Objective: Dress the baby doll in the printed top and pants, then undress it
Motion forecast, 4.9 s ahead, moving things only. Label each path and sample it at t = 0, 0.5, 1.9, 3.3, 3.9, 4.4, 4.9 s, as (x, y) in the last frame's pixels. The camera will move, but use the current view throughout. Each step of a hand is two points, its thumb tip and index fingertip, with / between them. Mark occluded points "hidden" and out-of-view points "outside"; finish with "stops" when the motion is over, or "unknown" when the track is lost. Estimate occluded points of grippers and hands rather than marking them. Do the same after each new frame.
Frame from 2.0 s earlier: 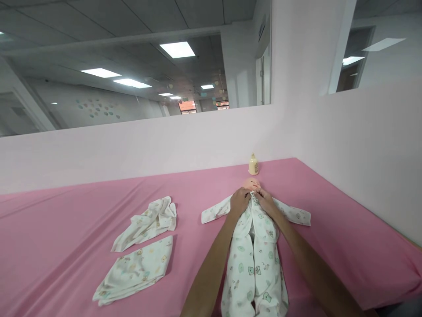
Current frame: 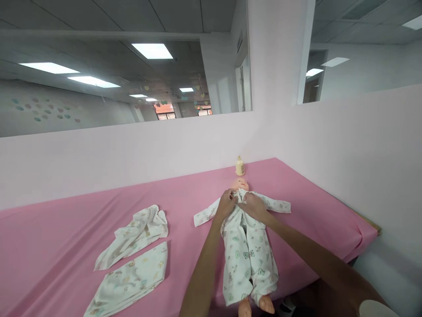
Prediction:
baby doll: (244, 220) (244, 220) (244, 220) (251, 218) (255, 215) (250, 220) (248, 219)
white printed baby top: (242, 210) (242, 206) (245, 201) (244, 204) (250, 202) (248, 205) (261, 203)
left hand: (235, 198)/(238, 193) (239, 218)/(243, 215) (203, 204)/(201, 203) (206, 215)/(209, 214) (205, 214)/(208, 215) (205, 213)/(206, 213) (194, 203)/(195, 201)
right hand: (243, 202)/(244, 201) (246, 208)/(245, 210) (280, 197)/(279, 200) (227, 205)/(223, 198) (225, 198)/(220, 197) (209, 210)/(206, 208) (291, 196)/(291, 202)

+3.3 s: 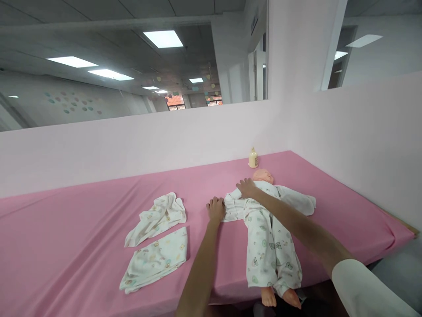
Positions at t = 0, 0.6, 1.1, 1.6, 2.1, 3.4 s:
white printed baby top: (258, 195) (265, 193) (262, 197) (276, 195) (289, 196) (303, 205)
left hand: (221, 204)/(223, 202) (220, 202)/(222, 203) (219, 202)/(221, 202) (210, 192)/(211, 190) (277, 194)/(278, 193) (293, 201)/(289, 194)
right hand: (241, 195)/(237, 189) (240, 189)/(235, 187) (224, 199)/(221, 197) (310, 190)/(310, 196) (331, 189)/(326, 191) (313, 196)/(312, 199)

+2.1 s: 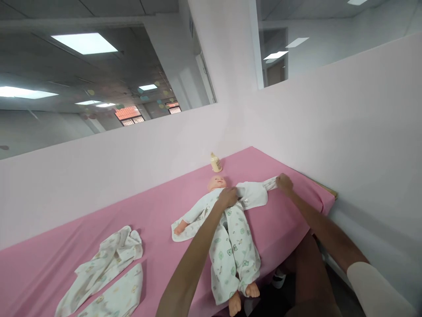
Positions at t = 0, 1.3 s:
white printed baby top: (250, 194) (262, 198)
left hand: (236, 195)/(238, 194) (252, 198)/(248, 192)
right hand: (280, 177)/(278, 180) (268, 188)/(269, 191)

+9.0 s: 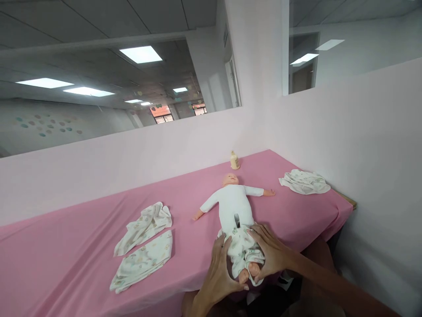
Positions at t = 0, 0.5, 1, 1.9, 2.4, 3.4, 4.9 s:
white printed baby pants: (243, 249) (247, 253) (248, 257) (253, 280) (257, 291) (239, 303) (246, 219)
left hand: (246, 289)/(229, 239) (250, 279)/(234, 246) (246, 274)/(232, 252) (250, 275)/(246, 265) (242, 316)/(239, 291) outside/(195, 298) (206, 180)/(205, 186)
right hand: (259, 280)/(246, 232) (258, 273)/(251, 236) (261, 272)/(255, 240) (260, 276)/(259, 265) (276, 301)/(262, 274) (289, 255)/(283, 252) (262, 171)/(284, 175)

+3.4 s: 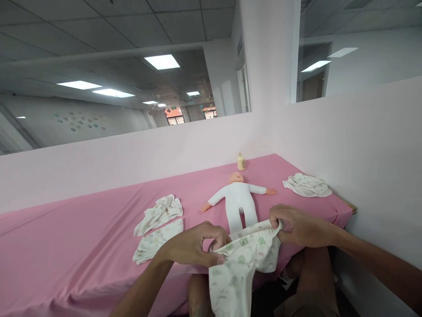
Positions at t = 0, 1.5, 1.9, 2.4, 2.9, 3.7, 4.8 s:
white printed baby pants: (243, 261) (251, 203) (249, 204) (261, 219) (266, 210) (274, 199) (265, 224)
left hand: (225, 265)/(210, 253) (221, 169)/(220, 175) (242, 154)/(242, 153) (248, 163)/(255, 157) (248, 172)/(232, 148) (266, 208)/(267, 197) (256, 203)/(255, 194)
right hand: (284, 235)/(279, 231) (266, 165)/(283, 170) (247, 160)/(255, 165) (251, 168)/(249, 162) (254, 160)/(250, 154) (270, 144)/(276, 140) unknown

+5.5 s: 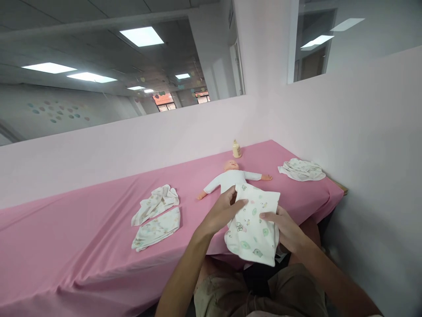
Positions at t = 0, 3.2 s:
white printed baby pants: (253, 224) (293, 171)
left hand: (248, 199)/(246, 196) (218, 179)/(224, 180)

